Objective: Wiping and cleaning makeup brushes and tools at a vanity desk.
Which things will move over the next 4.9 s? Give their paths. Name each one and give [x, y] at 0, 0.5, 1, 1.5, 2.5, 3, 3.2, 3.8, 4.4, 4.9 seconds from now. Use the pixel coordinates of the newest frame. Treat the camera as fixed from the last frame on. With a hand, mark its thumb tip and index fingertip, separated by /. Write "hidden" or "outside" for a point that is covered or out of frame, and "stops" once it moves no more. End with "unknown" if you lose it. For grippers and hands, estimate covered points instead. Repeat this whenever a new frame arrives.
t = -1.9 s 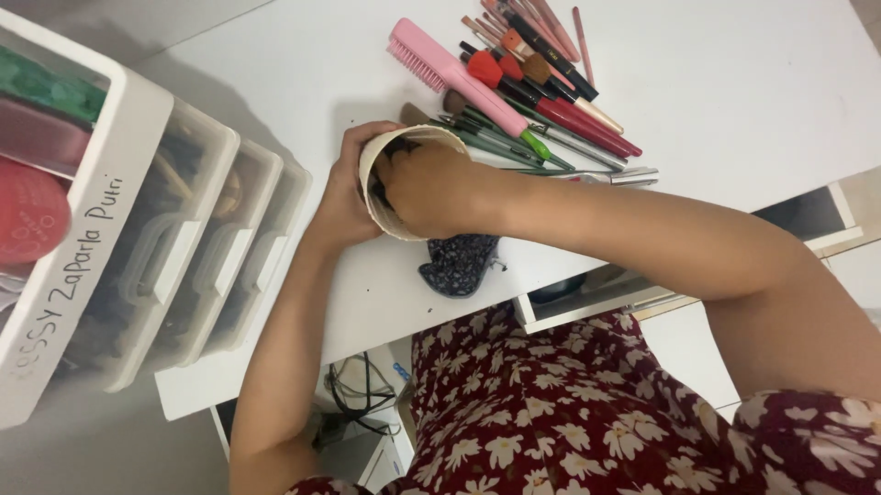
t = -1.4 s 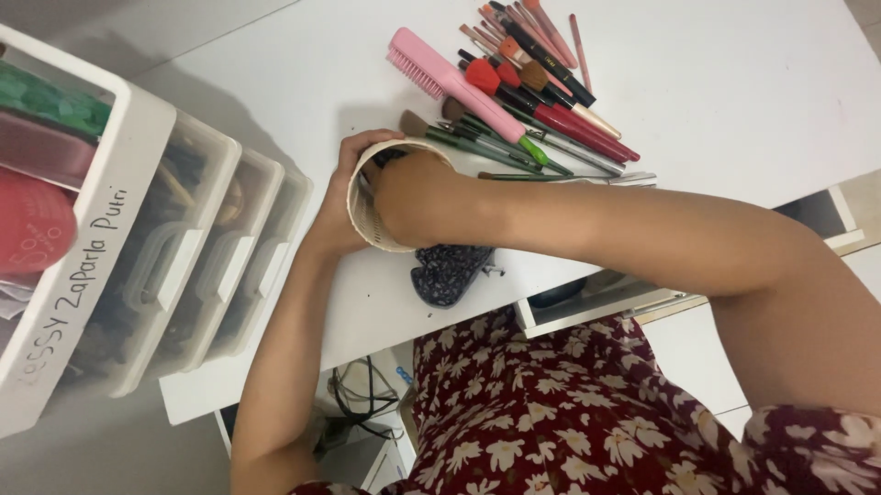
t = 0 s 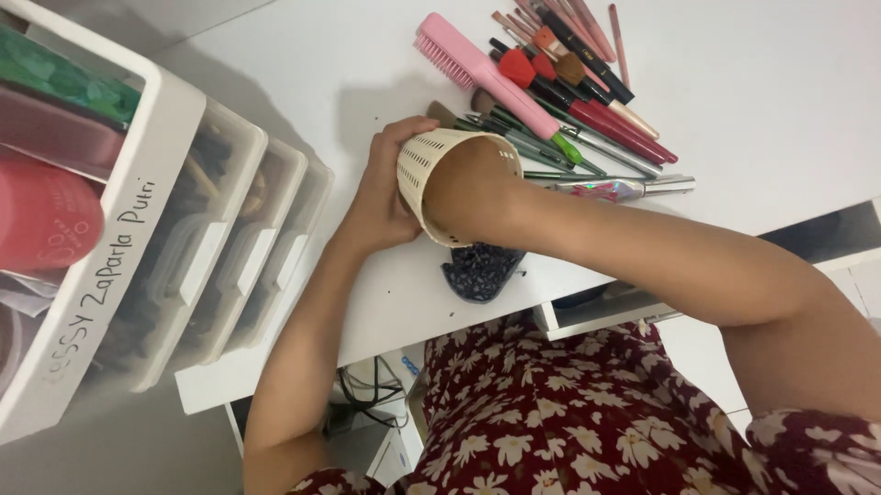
cream perforated plastic cup: [446, 182] [448, 196] [449, 193] [446, 184] [412, 188] [432, 185] [424, 187] [412, 189] [429, 171] [423, 126]
dark floral cloth: [482, 268] [462, 263] [537, 257] [558, 259] [479, 150] [499, 139] [451, 162] [475, 152] [497, 118] [588, 128]
left hand: [452, 204]/[425, 124] [448, 218]/[433, 142] [452, 216]/[428, 135] [444, 204]/[414, 127] [454, 213]/[409, 129] [446, 217]/[401, 130] [444, 217]/[401, 127] [444, 218]/[405, 135] [441, 212]/[408, 124] [428, 197]/[384, 113]
right hand: [450, 216]/[437, 195] [492, 271]/[472, 239] [547, 140]/[533, 136] [545, 241]/[525, 217] [468, 234]/[440, 228] [530, 106]/[536, 94] [507, 175]/[485, 156] [440, 229]/[446, 223] [438, 197]/[422, 178] [559, 54]/[553, 79]

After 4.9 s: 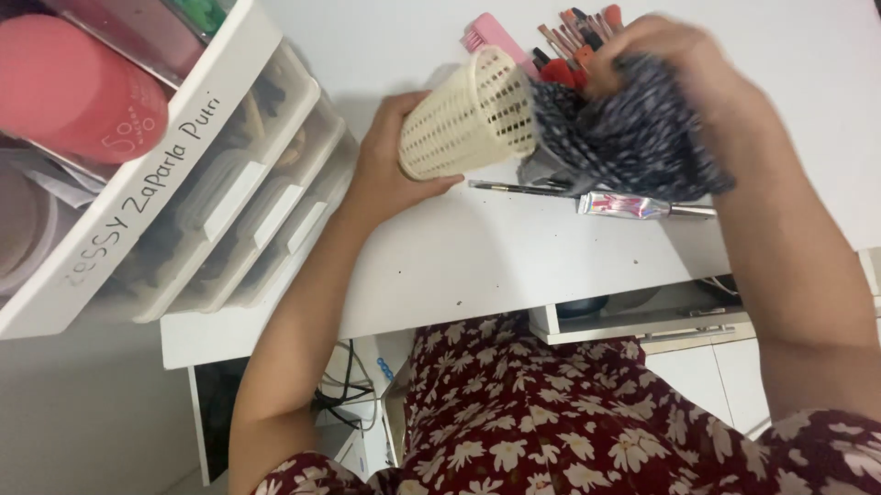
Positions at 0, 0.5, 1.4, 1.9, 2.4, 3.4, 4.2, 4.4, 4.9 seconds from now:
cream perforated plastic cup: [468, 118] [439, 135] [442, 162] [442, 158] [447, 164] [435, 115] [469, 148] [468, 154] [436, 154]
dark floral cloth: [626, 135] [604, 143] [558, 160] [501, 174] [500, 180] [575, 147] [553, 157] [563, 182] [526, 187]
left hand: [460, 187]/[436, 100] [476, 162]/[439, 83] [491, 196]/[443, 107] [491, 204]/[434, 107] [491, 208]/[434, 118] [384, 155]/[370, 71] [404, 92]/[474, 82] [410, 99]/[469, 98] [416, 98]/[471, 113]

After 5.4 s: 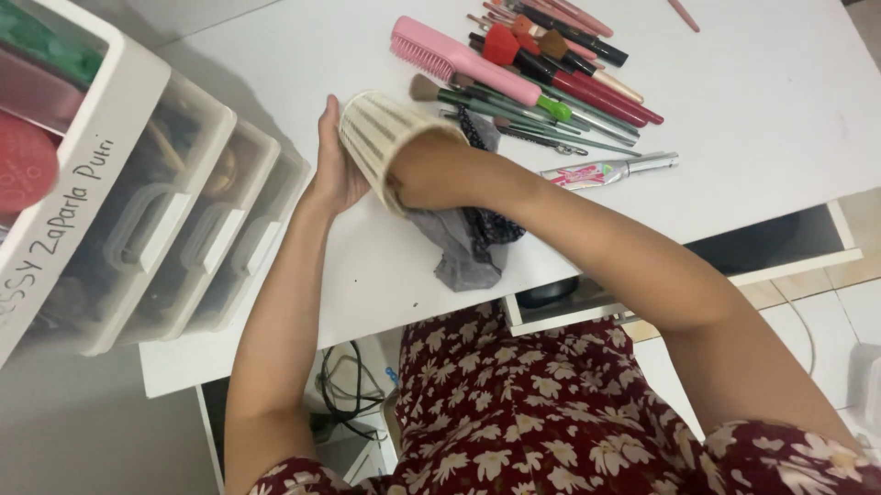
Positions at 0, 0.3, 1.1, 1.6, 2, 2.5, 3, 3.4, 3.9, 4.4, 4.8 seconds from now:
cream perforated plastic cup: [392, 144] [424, 148] [381, 147] [382, 151] [387, 154] [391, 155] [390, 153] [389, 149] [393, 143] [387, 141] [385, 145]
left hand: [316, 97]/[399, 106] [365, 128]/[360, 81] [409, 190]/[363, 105] [409, 196]/[362, 103] [411, 196]/[364, 104] [413, 203]/[371, 108] [415, 197]/[368, 105] [412, 196]/[366, 102] [409, 190]/[365, 97] stops
right hand: [403, 187]/[384, 168] [404, 159]/[387, 133] [389, 186]/[375, 158] [381, 184]/[367, 152] [382, 173]/[364, 145] [391, 183]/[367, 150] [389, 174]/[380, 145] [386, 173]/[373, 151] [391, 165]/[382, 149] [398, 174]/[394, 161] [384, 170]/[378, 153]

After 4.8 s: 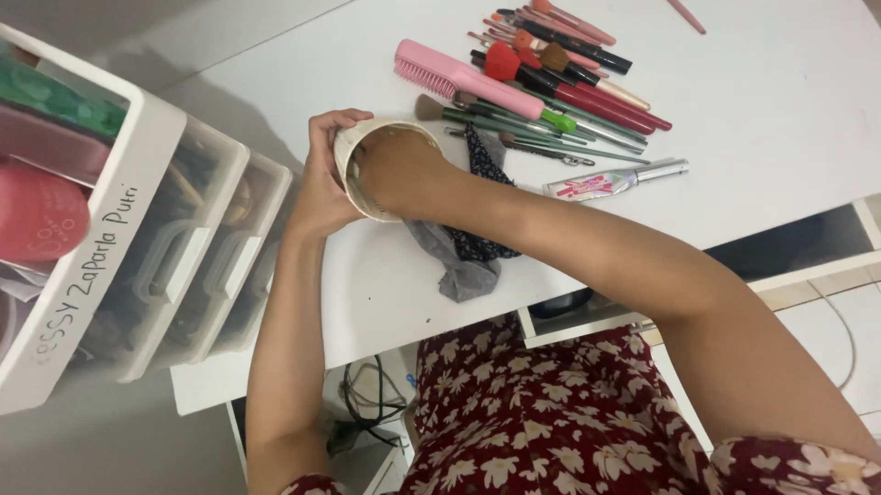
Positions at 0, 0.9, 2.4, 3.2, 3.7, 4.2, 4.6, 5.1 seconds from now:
cream perforated plastic cup: [381, 165] [377, 164] [374, 162] [404, 172] [414, 182] [369, 134] [341, 108] [341, 108]
dark floral cloth: [468, 252] [464, 265] [465, 261] [522, 218] [538, 203] [520, 202] [568, 201] [536, 197]
left hand: [404, 206]/[354, 121] [404, 204]/[356, 123] [401, 202]/[349, 122] [418, 215]/[363, 131] [434, 224]/[382, 139] [413, 182]/[343, 126] [400, 165]/[298, 135] [499, 89]/[514, 73]
right hand: [384, 187]/[378, 171] [403, 194]/[394, 170] [410, 192]/[399, 176] [495, 177]/[452, 172] [422, 205]/[416, 192] [498, 155]/[457, 146] [614, 171]/[595, 153] [538, 250]/[532, 233]

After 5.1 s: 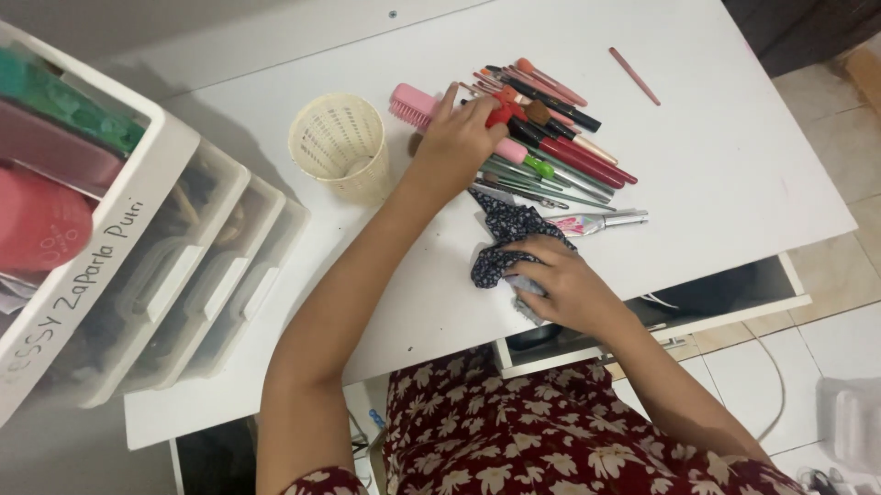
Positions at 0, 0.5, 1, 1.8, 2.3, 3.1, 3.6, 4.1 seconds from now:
dark floral cloth: [515, 242] [512, 239] [558, 228] [618, 169] [499, 224] [488, 176] [466, 234] [452, 263]
pink hairbrush with green loop: [468, 127] [495, 72] [411, 236] [348, 306] [388, 299] [361, 299] [372, 301] [401, 312]
left hand: [483, 143]/[498, 130] [508, 88]/[479, 51] [432, 245]/[390, 218] [370, 310]/[312, 314] [389, 304]/[344, 302] [372, 302]/[321, 310] [375, 300]/[333, 320] [417, 313]/[391, 305]
right hand: [516, 291]/[510, 275] [519, 285]/[509, 267] [570, 232]/[571, 221] [683, 115]/[657, 150] [489, 218]/[491, 217] [508, 149]/[512, 156] [462, 238]/[455, 191] [442, 262]/[423, 230]

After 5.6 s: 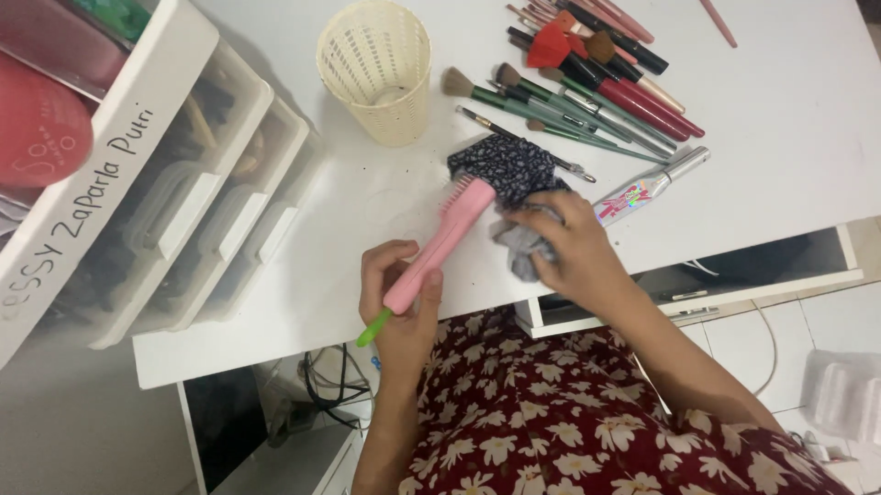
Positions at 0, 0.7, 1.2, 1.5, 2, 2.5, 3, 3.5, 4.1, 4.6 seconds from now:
dark floral cloth: [512, 193] [534, 204] [511, 188] [520, 178] [502, 213] [496, 235] [526, 185] [500, 227] [535, 168] [494, 204]
pink hairbrush with green loop: [435, 250] [450, 270] [467, 262] [476, 262] [469, 275] [464, 287] [486, 269] [475, 264] [476, 231] [486, 199]
left hand: [439, 269]/[415, 248] [434, 280]/[407, 286] [455, 295]/[428, 298] [459, 298]/[435, 304] [472, 301]/[441, 307] [477, 301]/[439, 309] [487, 295]/[452, 303] [486, 266]/[448, 274] [462, 269]/[445, 239] [466, 272]/[423, 224]
right hand: [519, 257]/[509, 219] [520, 190]/[537, 172] [500, 200]/[516, 182] [497, 207]/[514, 187] [500, 222]/[515, 201] [477, 259]/[490, 238] [497, 211]/[529, 208] [475, 224]/[508, 210] [510, 181]/[539, 161] [469, 232]/[484, 203]

